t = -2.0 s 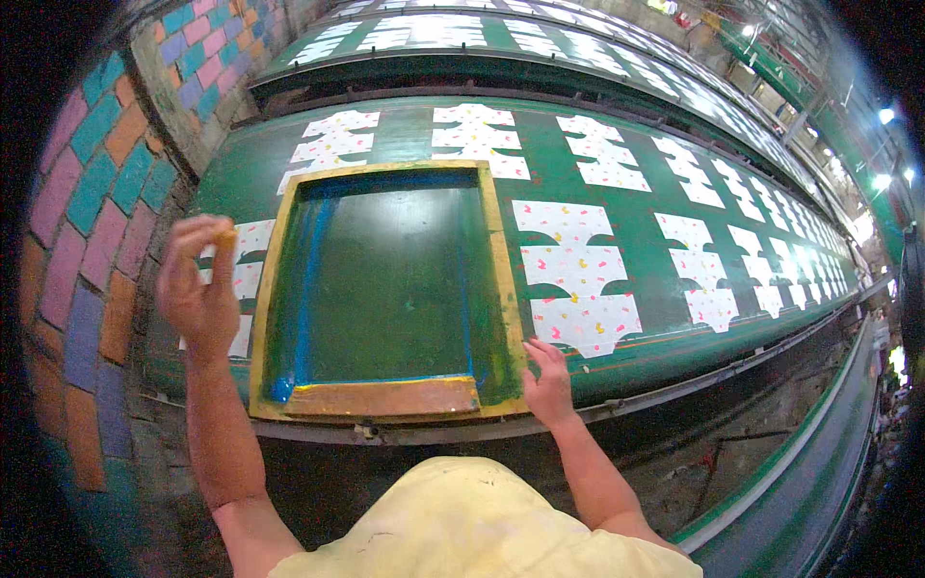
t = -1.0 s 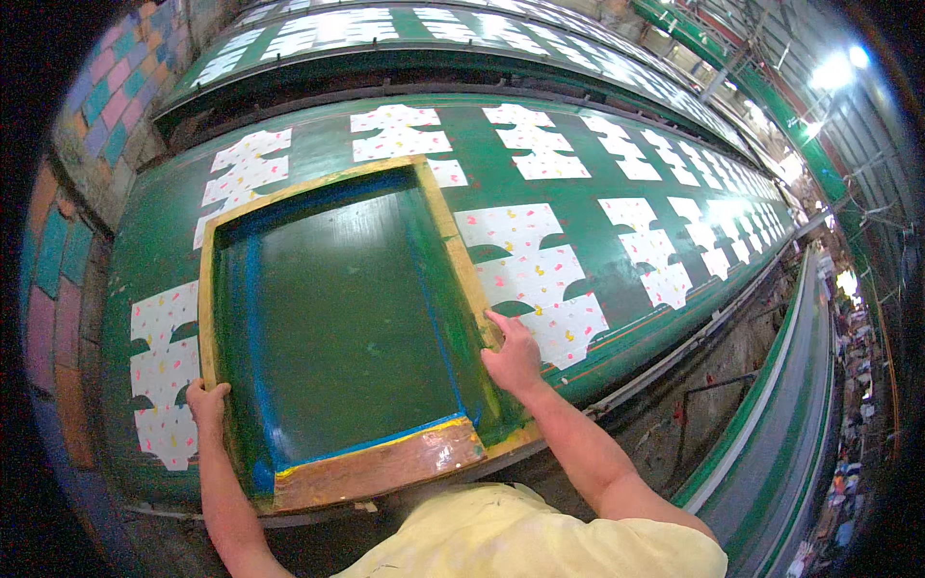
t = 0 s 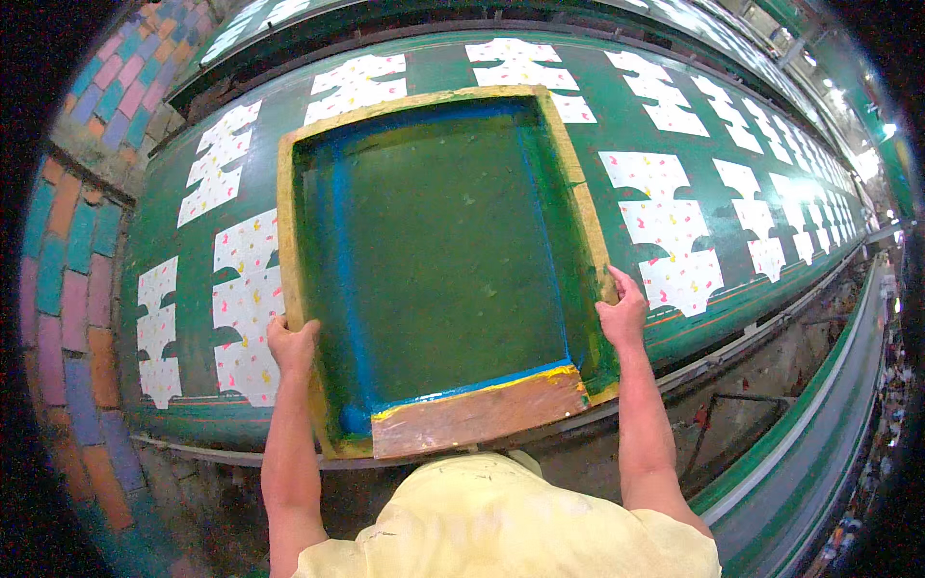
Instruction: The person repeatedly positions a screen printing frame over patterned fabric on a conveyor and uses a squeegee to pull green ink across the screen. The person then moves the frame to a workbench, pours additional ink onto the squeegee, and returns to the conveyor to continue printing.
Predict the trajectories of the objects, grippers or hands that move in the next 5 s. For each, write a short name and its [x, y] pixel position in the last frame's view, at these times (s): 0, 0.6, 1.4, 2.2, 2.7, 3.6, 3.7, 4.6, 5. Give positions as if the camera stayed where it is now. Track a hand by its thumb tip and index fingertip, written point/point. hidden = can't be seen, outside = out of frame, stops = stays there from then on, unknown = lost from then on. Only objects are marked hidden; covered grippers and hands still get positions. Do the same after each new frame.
wooden screen printing frame: [438, 263] [467, 261] [469, 273] [460, 275] [460, 258] [463, 263] [460, 268] [477, 263] [472, 264]
wooden squeegee: [480, 413] [502, 407] [503, 397] [494, 360] [456, 179] [461, 195] [469, 228] [501, 403] [497, 397]
left hand: [313, 324]/[299, 323] [332, 320]/[317, 318] [349, 333]/[328, 313] [347, 320]/[330, 312] [341, 325]/[322, 319] [338, 323]/[320, 317] [339, 319]/[320, 314] [339, 311]/[319, 316] [331, 310]/[314, 326]
right hand: [602, 302]/[609, 268] [614, 301]/[623, 267] [528, 409]/[501, 393] [512, 367]/[485, 349] [470, 188]/[447, 178] [471, 202]/[458, 196] [478, 234]/[464, 226] [489, 426]/[492, 396] [610, 326]/[623, 296]

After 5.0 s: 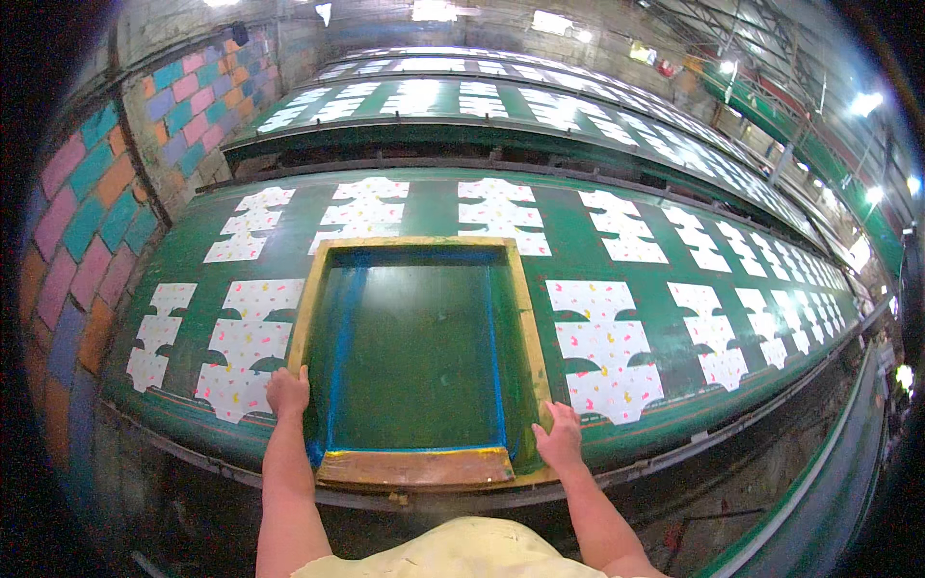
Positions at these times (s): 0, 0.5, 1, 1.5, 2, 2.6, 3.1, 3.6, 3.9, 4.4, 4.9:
wooden screen printing frame: [416, 357] [420, 358] [495, 342] [584, 346] [601, 351] [595, 360] [598, 357] [595, 351] [590, 345] [591, 350] [600, 358]
wooden squeegee: [415, 467] [415, 479] [493, 464] [599, 462] [615, 459] [628, 438] [630, 437] [598, 320] [581, 268] [586, 281] [615, 388]
left hand: [303, 368]/[286, 377] [302, 386]/[285, 384] [359, 372]/[345, 370] [467, 391]/[449, 392] [492, 390]/[472, 390] [506, 393]/[487, 375] [515, 387]/[493, 374] [506, 382]/[485, 375] [505, 386]/[485, 377] [504, 385]/[485, 377] [509, 373]/[489, 371]
right hand: [532, 427]/[547, 401] [535, 409]/[546, 377] [607, 383]/[616, 351] [676, 385]/[684, 357] [684, 382]/[691, 358] [646, 445]/[634, 431] [638, 442]/[626, 430] [602, 320]/[592, 312] [588, 270]/[573, 262] [592, 281]/[584, 279] [622, 393]/[613, 387]

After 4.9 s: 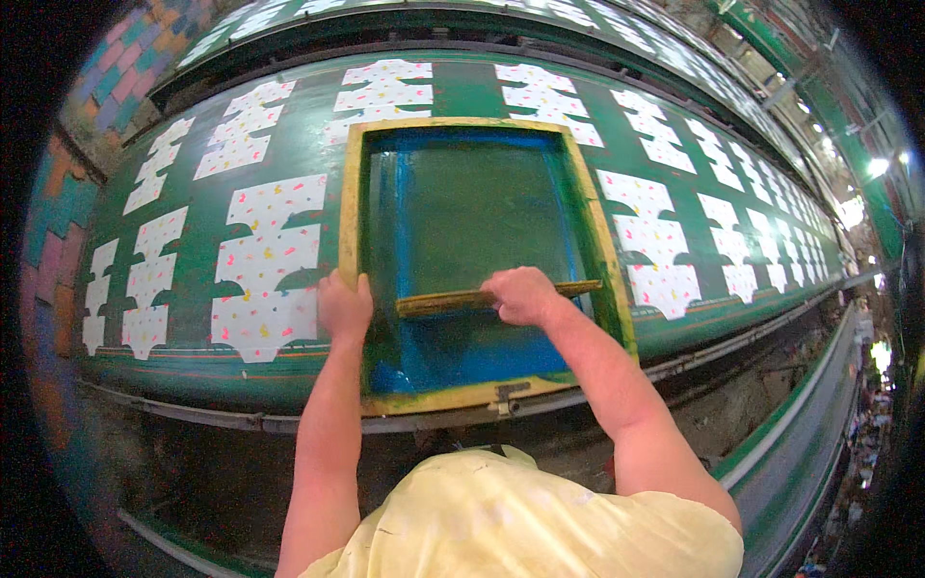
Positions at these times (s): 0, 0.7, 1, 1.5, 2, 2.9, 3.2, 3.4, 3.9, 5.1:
wooden screen printing frame: [480, 257] [484, 244] [475, 242] [482, 242] [516, 241] [639, 244] [646, 246] [648, 248] [637, 257] [642, 244]
wooden squeegee: [500, 296] [498, 364] [495, 370] [493, 378] [519, 370] [659, 350] [665, 348] [667, 347] [668, 340] [652, 221]
left hand: [360, 277]/[339, 275] [353, 272]/[330, 282] [349, 275]/[326, 286] [356, 290]/[330, 289] [358, 283]/[341, 282] [548, 274]/[528, 273] [561, 274]/[542, 273] [559, 276]/[541, 275] [567, 283]/[548, 264] [574, 270]/[557, 266]
right hand: [501, 305]/[492, 296] [494, 401]/[491, 371] [593, 318]/[598, 295] [599, 294]/[611, 265] [624, 278]/[633, 247] [708, 284]/[713, 263] [709, 285]/[715, 264] [710, 285]/[718, 264] [695, 342]/[685, 329] [654, 225]/[643, 216]

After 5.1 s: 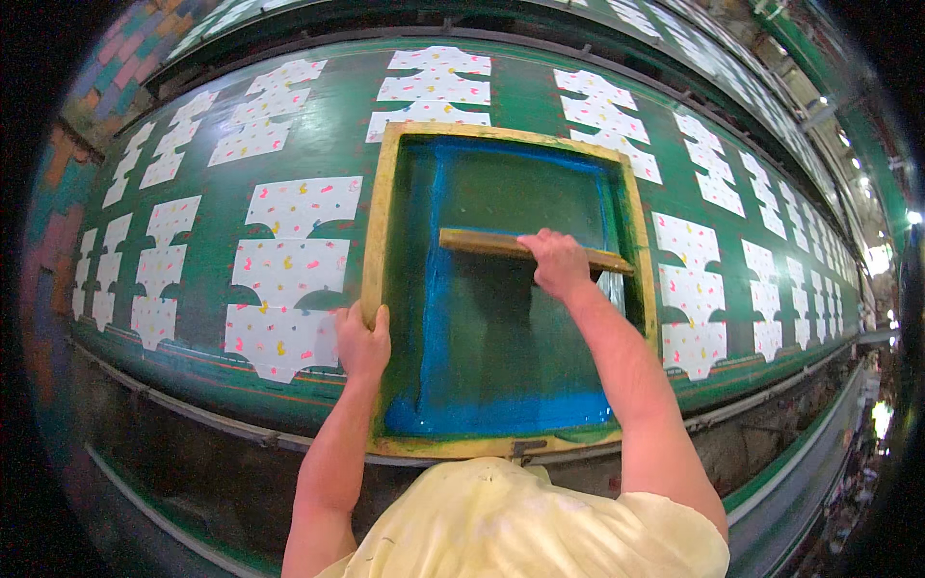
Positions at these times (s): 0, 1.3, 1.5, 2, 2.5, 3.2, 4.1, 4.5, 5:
wooden screen printing frame: [509, 283] [509, 285] [508, 294] [509, 299] [512, 290] [509, 275] [516, 302] [518, 286] [527, 291]
wooden squeegee: [536, 250] [493, 276] [504, 336] [514, 416] [539, 308] [550, 163] [534, 403] [532, 423] [522, 422]
left hand: [383, 311]/[366, 303] [348, 304]/[351, 301] [348, 300]/[355, 298] [364, 292]/[362, 286] [363, 305]/[358, 296] [358, 322]/[348, 311] [381, 306]/[354, 294] [372, 296]/[345, 307] [366, 298]/[338, 308]
right hand: [541, 256]/[524, 242] [499, 281]/[480, 272] [510, 345]/[491, 334] [519, 429]/[499, 414] [548, 314]/[528, 301] [555, 171]/[544, 162] [539, 412]/[527, 399] [527, 450]/[532, 424] [628, 353]/[651, 324]

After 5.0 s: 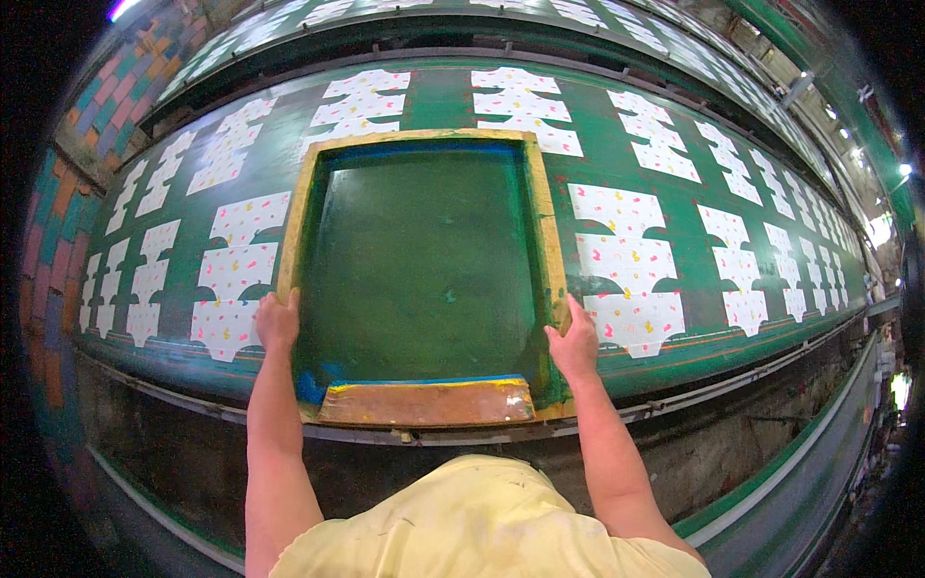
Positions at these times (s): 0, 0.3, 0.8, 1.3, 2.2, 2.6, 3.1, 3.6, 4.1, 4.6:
wooden screen printing frame: [425, 272] [420, 272] [455, 262] [575, 260] [610, 272] [615, 276] [621, 280] [620, 279] [616, 265] [609, 259]
wooden squeegee: [426, 402] [430, 407] [457, 400] [596, 392] [646, 385] [654, 371] [653, 377] [642, 351] [616, 205] [607, 165]
left hand: [294, 291]/[275, 302] [301, 305]/[280, 306] [310, 298]/[297, 296] [439, 299]/[412, 295] [514, 304]/[483, 300] [516, 309]/[490, 294] [527, 309]/[498, 280] [525, 311]/[498, 288] [514, 301]/[500, 297] [511, 310]/[500, 305]
right hand: [549, 330]/[571, 296] [557, 323]/[573, 289] [589, 307]/[598, 278] [683, 308]/[688, 286] [700, 342]/[706, 313] [669, 381]/[656, 366] [662, 383]/[648, 372] [648, 354]/[635, 342] [618, 205]/[606, 197] [610, 167]/[598, 160]

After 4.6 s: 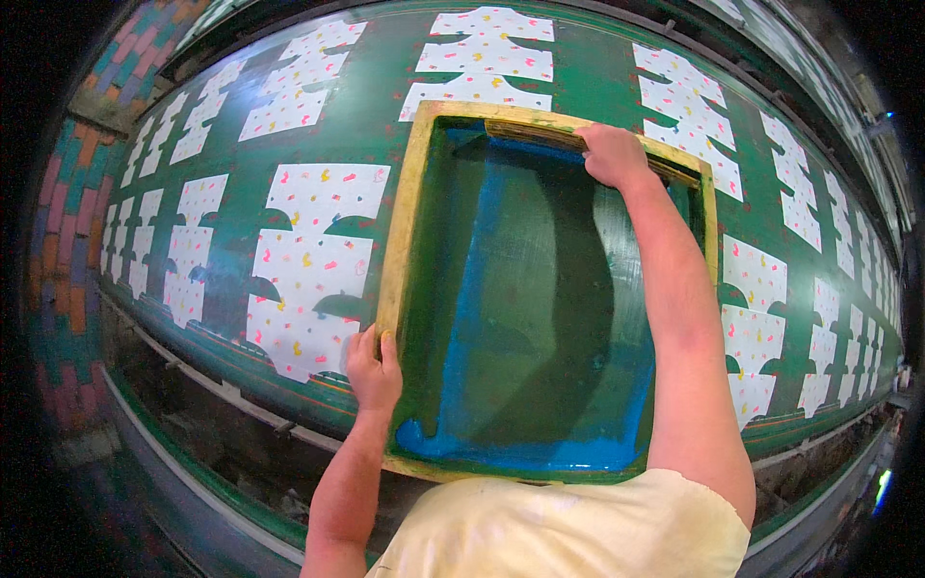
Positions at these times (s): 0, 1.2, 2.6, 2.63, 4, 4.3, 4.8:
wooden screen printing frame: [549, 289] [556, 325] [571, 321] [574, 319] [737, 336] [743, 345] [734, 352]
wooden squeegee: [596, 149] [534, 442] [518, 455] [520, 455] [694, 449] [699, 452] [713, 442]
left hand: [387, 337]/[379, 327] [409, 319]/[384, 306] [389, 325]/[368, 325] [389, 324]/[368, 324] [645, 366]/[622, 366] [644, 366]/[622, 363] [645, 378]/[628, 350]
right hand: [593, 153]/[578, 140] [512, 466]/[517, 442] [681, 405]/[706, 376] [684, 404]/[709, 376] [780, 397]/[794, 373] [777, 411]/[793, 390] [735, 460]/[733, 447]

